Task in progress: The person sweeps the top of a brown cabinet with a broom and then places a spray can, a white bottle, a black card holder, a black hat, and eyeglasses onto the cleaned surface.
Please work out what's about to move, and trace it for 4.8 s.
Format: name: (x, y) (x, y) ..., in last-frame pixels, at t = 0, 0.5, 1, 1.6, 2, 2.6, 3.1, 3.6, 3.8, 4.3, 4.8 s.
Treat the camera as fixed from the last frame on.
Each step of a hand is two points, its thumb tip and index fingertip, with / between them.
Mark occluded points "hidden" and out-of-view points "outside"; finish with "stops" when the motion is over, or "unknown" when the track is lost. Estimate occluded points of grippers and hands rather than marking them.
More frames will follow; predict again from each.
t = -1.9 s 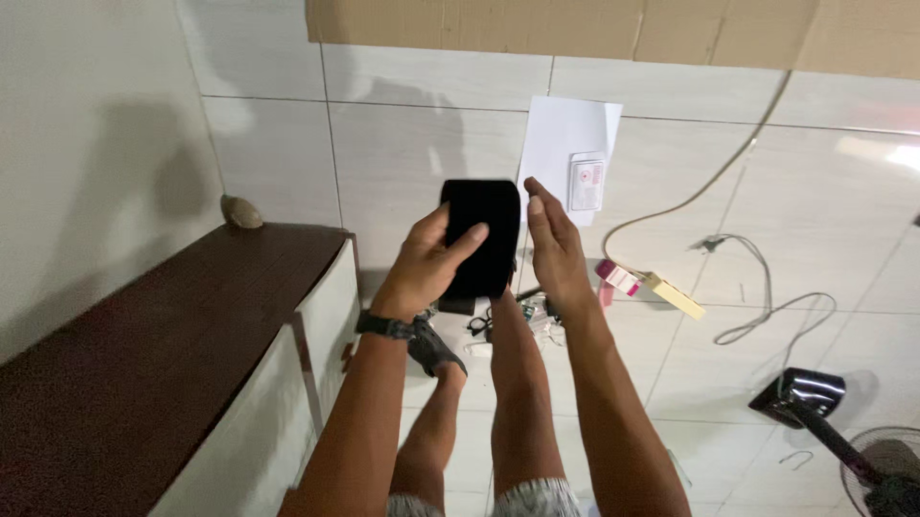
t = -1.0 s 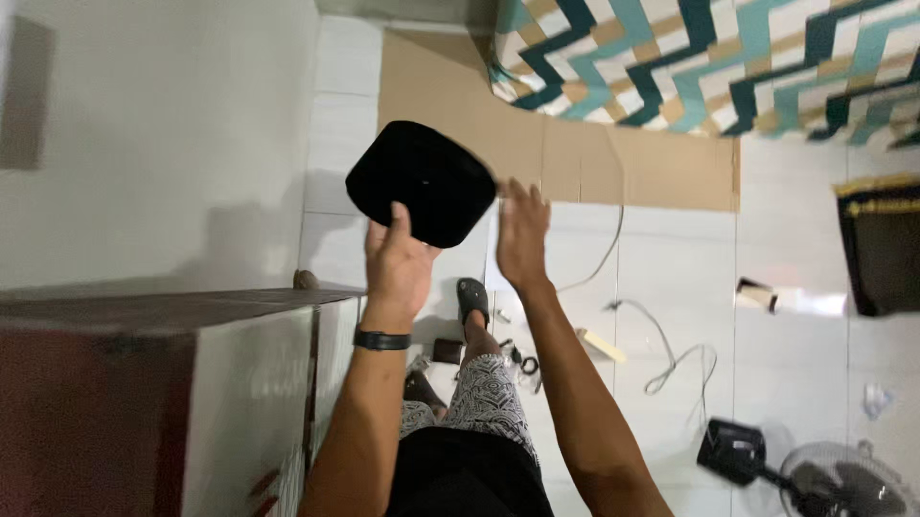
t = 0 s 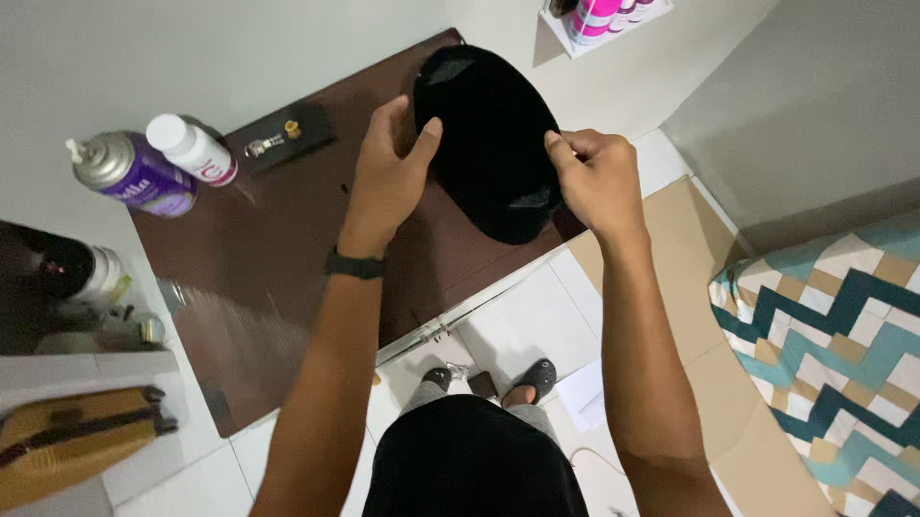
black velvet hat: (489, 144) (487, 141) (482, 148) (488, 148) (491, 146) (513, 151) stops
left hand: (428, 120)/(405, 101) (424, 58)/(435, 82) (410, 62)/(434, 60) (423, 68)/(440, 68) (422, 70)/(437, 77) (608, 280)/(611, 256) (662, 404)/(674, 395) (631, 455)/(637, 441) (612, 477)/(616, 459) (555, 497)/(554, 483) (494, 429)/(491, 422)
right hand: (556, 136)/(554, 145) (519, 238)/(534, 131) (522, 247)/(523, 176) (520, 254)/(549, 129) (522, 252)/(559, 128) (662, 296)/(738, 230) outside outside outside outside (524, 481)/(527, 478)

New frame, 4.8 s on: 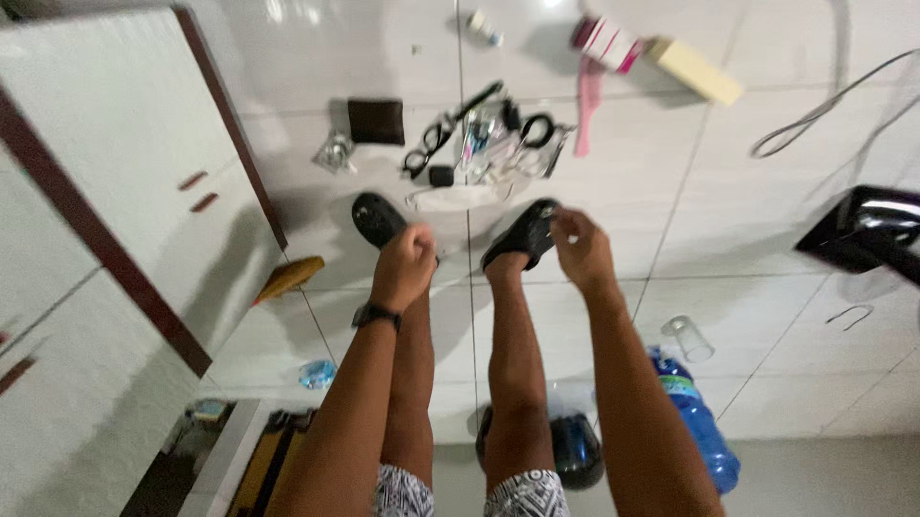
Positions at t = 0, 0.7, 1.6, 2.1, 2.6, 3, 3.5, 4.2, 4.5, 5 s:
black-framed eyeglasses: (427, 148) (427, 164) (425, 173) (480, 244) outside hidden hidden hidden hidden hidden
left hand: (434, 239)/(426, 230) (432, 179)/(425, 168) (422, 178)/(418, 174) (471, 236)/(492, 235) outside/(474, 388) unknown
right hand: (553, 225)/(556, 212) (538, 199)/(538, 190) (538, 176)/(544, 152) (506, 185)/(509, 147) (553, 336)/(518, 311) unknown

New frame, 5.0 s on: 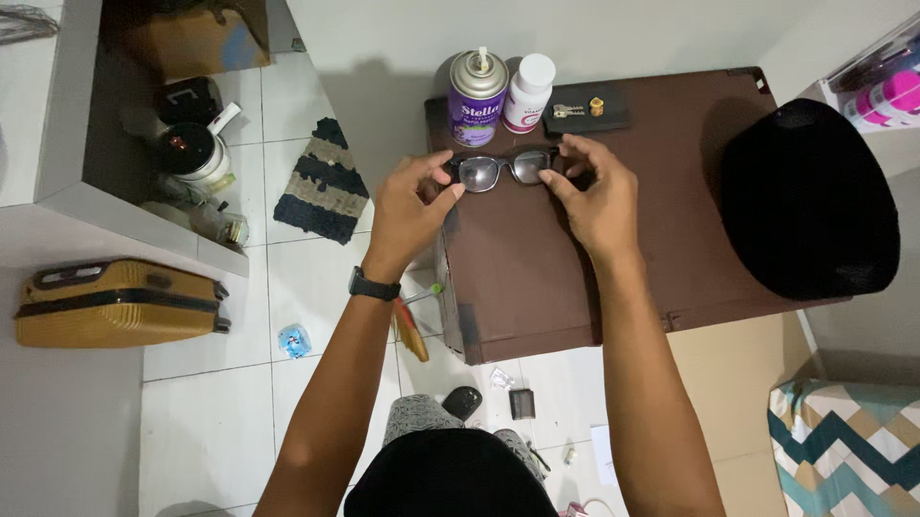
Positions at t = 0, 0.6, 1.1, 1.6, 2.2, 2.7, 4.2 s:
left hand: (461, 189)/(451, 152) (459, 187)/(445, 153) (455, 187)/(446, 148) (457, 186)/(448, 147) (458, 183)/(445, 141) (546, 256)/(541, 214) (514, 390)/(514, 381)
right hand: (542, 176)/(565, 137) (554, 172)/(568, 141) (557, 176)/(569, 143) (558, 175)/(572, 143) (564, 173)/(575, 142) (622, 242)/(619, 234) (523, 458)/(527, 459)

